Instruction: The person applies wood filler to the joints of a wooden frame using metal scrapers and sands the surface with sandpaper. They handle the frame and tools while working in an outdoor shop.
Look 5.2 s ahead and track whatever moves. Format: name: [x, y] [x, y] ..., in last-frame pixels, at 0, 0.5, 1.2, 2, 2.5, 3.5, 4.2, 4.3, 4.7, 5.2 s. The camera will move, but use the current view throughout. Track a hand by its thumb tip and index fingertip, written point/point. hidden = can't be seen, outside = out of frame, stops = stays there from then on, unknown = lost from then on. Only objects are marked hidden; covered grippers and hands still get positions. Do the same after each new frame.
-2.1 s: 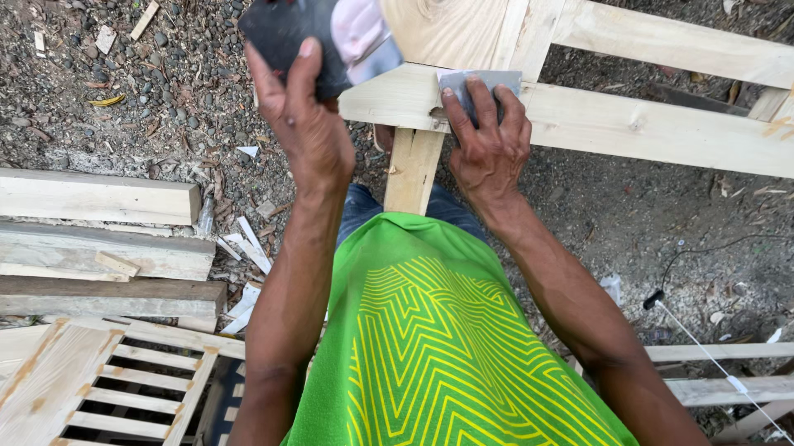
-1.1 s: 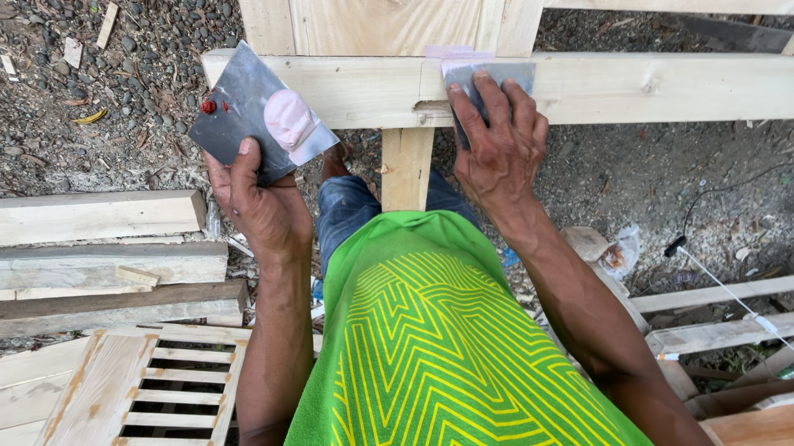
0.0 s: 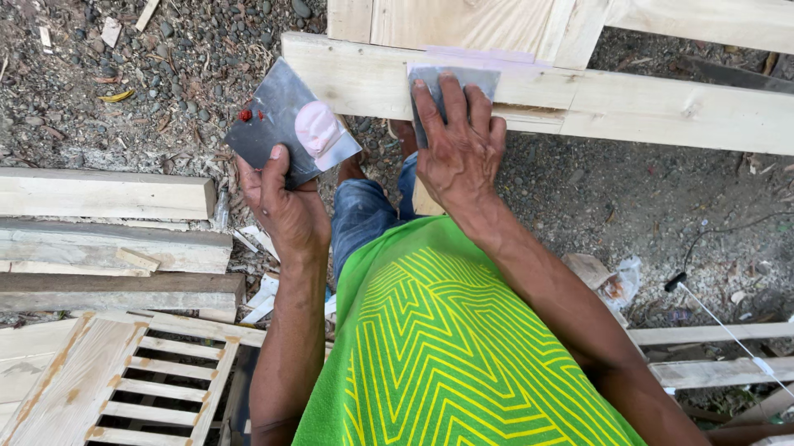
metal scraper with pink filler blob and red hardener: [289, 124] [259, 147] [243, 154] [255, 152] [228, 176] [217, 191] [206, 200] [208, 200] [207, 204] [197, 197]
plain metal scraper: [452, 97] [459, 63] [401, 77] [414, 87] [388, 90] [352, 79] [367, 81] [366, 73] [363, 77] [400, 67]
left hand: [280, 154]/[251, 119] [247, 174]/[220, 141] [231, 178]/[209, 146] [242, 176]/[232, 147] [218, 200]/[209, 174] [204, 217]/[191, 187] [193, 226]/[183, 197] [195, 227]/[185, 198] [194, 230]/[184, 200] [184, 222]/[170, 189]
right hand: [430, 143]/[421, 88] [459, 85]/[463, 38] [366, 130]/[366, 68] [422, 126]/[412, 73] [382, 140]/[355, 79] [349, 110]/[322, 63] [360, 123]/[336, 65] [361, 121]/[339, 62] [360, 122]/[336, 62] [395, 89]/[400, 51]

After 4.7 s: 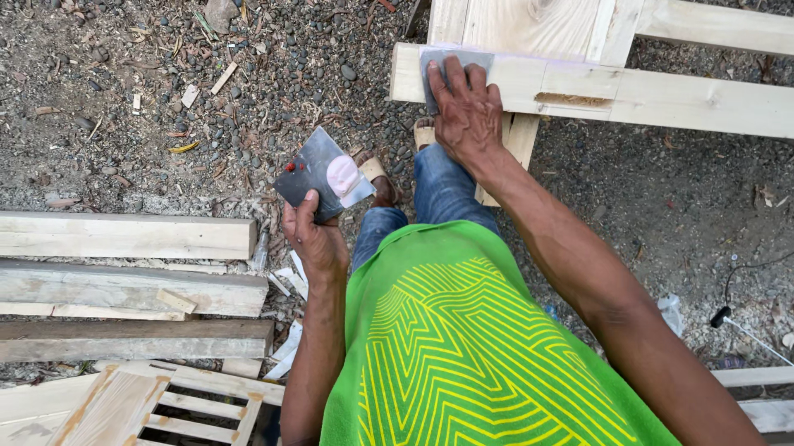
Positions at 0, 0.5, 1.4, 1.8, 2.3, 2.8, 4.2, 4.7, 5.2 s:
metal scraper with pink filler blob and red hardener: [323, 175] [318, 165] [277, 111] [258, 96] outside outside outside outside outside
plain metal scraper: [454, 77] [486, 66] [446, 96] [431, 88] [476, 131] [510, 177] [511, 72] outside outside
left hand: [311, 195]/[303, 172] [308, 184]/[297, 159] [262, 123]/[260, 100] [237, 110]/[237, 75] outside outside outside outside outside
right hand: [446, 115]/[435, 65] [482, 83]/[486, 56] [432, 119]/[426, 75] [415, 121]/[420, 69] [499, 140]/[504, 126] [511, 192]/[527, 195] [508, 86]/[537, 89] outside outside

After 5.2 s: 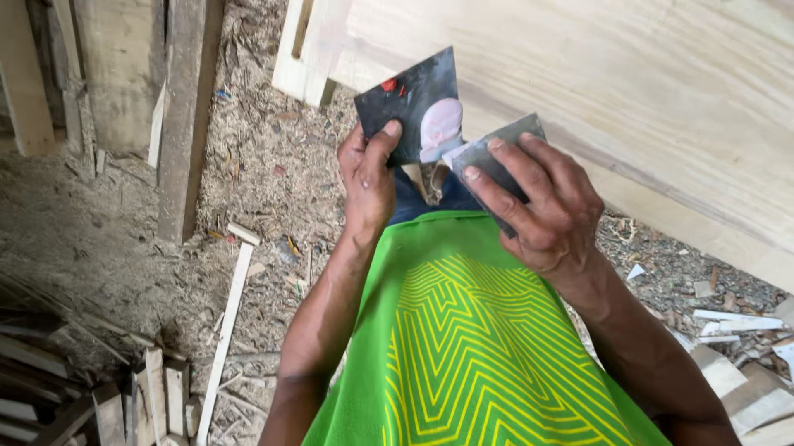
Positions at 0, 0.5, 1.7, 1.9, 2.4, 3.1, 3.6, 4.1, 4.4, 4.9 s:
metal scraper with pink filler blob and red hardener: [412, 108] [386, 31] outside outside outside outside outside outside outside outside
plain metal scraper: [499, 164] [421, 117] [377, 104] [397, 110] [441, 145] [498, 181] [530, 203] [552, 197] [452, 140] [319, 63]
left hand: [392, 128]/[405, 111] [357, 44]/[372, 32] outside outside outside outside outside outside outside outside
right hand: [471, 204]/[470, 168] [406, 157]/[388, 111] [333, 124]/[359, 87] [360, 142]/[374, 94] [404, 186]/[414, 133] [473, 213]/[476, 166] [521, 229]/[519, 181] [546, 212]/[559, 180] [446, 164]/[470, 130] [313, 94]/[338, 49]

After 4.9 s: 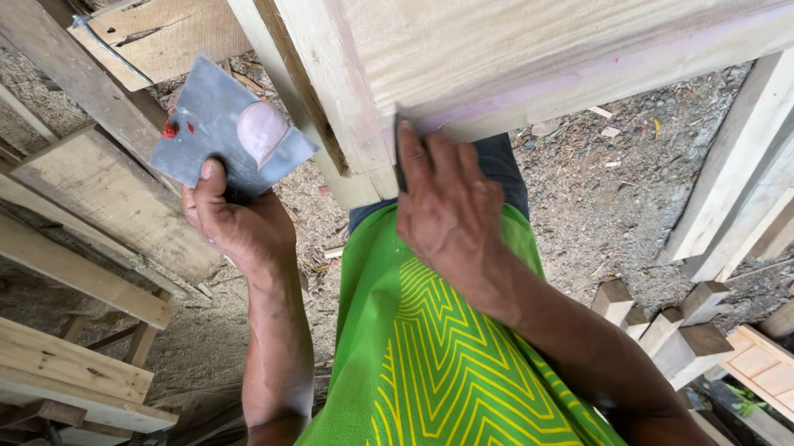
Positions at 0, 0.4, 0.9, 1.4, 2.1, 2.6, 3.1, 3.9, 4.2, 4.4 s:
metal scraper with pink filler blob and red hardener: [231, 130] [220, 136] [560, 32] outside outside outside outside outside outside outside
plain metal scraper: [401, 151] [503, 254] [791, 159] outside outside outside outside outside outside outside
left hand: [210, 170]/[204, 144] [200, 171]/[195, 146] [530, 54]/[537, 30] outside outside outside outside outside outside outside
right hand: [417, 183]/[412, 122] [507, 261]/[499, 228] [764, 165]/[778, 149] outside [789, 74]/[793, 37] outside outside outside outside outside

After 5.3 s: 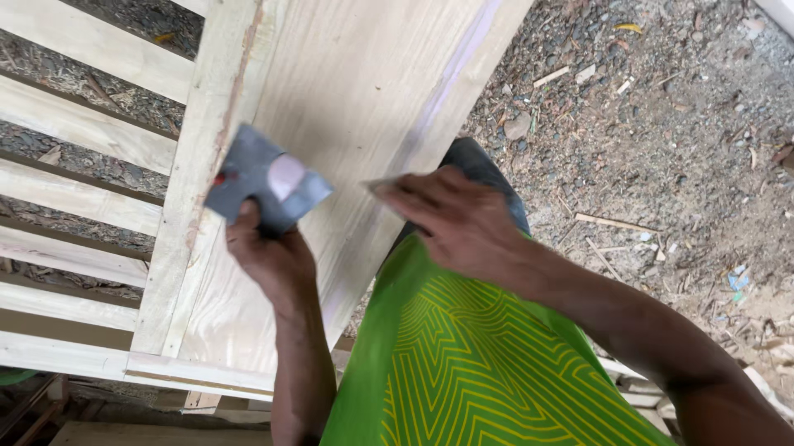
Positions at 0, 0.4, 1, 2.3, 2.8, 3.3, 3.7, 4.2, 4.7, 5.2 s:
metal scraper with pink filler blob and red hardener: [266, 181] [439, 52] outside [352, 36] [349, 27] [364, 40] outside outside outside [346, 57]
plain metal scraper: [395, 198] [558, 64] [565, 11] outside outside outside outside outside outside outside
left hand: [250, 204]/[249, 171] [421, 73]/[435, 65] [347, 5]/outside [334, 65]/[336, 59] [333, 59]/[335, 51] [350, 67]/[344, 45] outside outside [346, 25]/[338, 7] [342, 88]/[340, 78]
right hand: [419, 217]/[385, 190] [548, 112]/[518, 87] [560, 62]/[528, 39] outside outside outside outside outside outside outside

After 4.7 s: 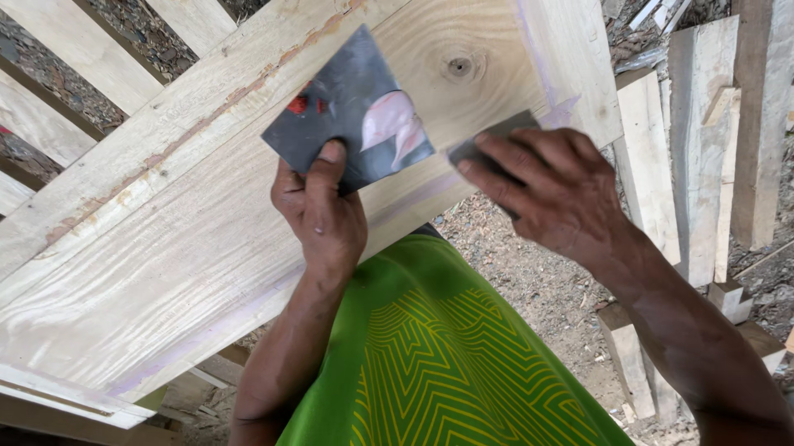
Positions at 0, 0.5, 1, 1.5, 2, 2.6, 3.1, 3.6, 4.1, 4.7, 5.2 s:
metal scraper with pink filler blob and red hardener: [347, 114] [320, 145] [295, 153] [317, 159] [295, 175] [405, 183] [408, 200] [420, 199] [429, 185] [439, 183] [443, 183]
plain metal scraper: [496, 151] [497, 88] [493, 83] outside outside outside outside outside outside outside outside
left hand: [330, 150]/[331, 129] [303, 170]/[306, 157] [283, 180]/[287, 169] [303, 177]/[311, 164] [302, 205]/[297, 197] [411, 206]/[396, 199] [414, 222]/[415, 218] [421, 221]/[423, 218] [433, 209]/[427, 203] [443, 207]/[432, 198] [448, 207]/[439, 198]
right hand: [504, 174]/[468, 156] [503, 131]/[463, 93] [501, 131]/[463, 86] [638, 6]/outside outside outside outside outside outside outside outside

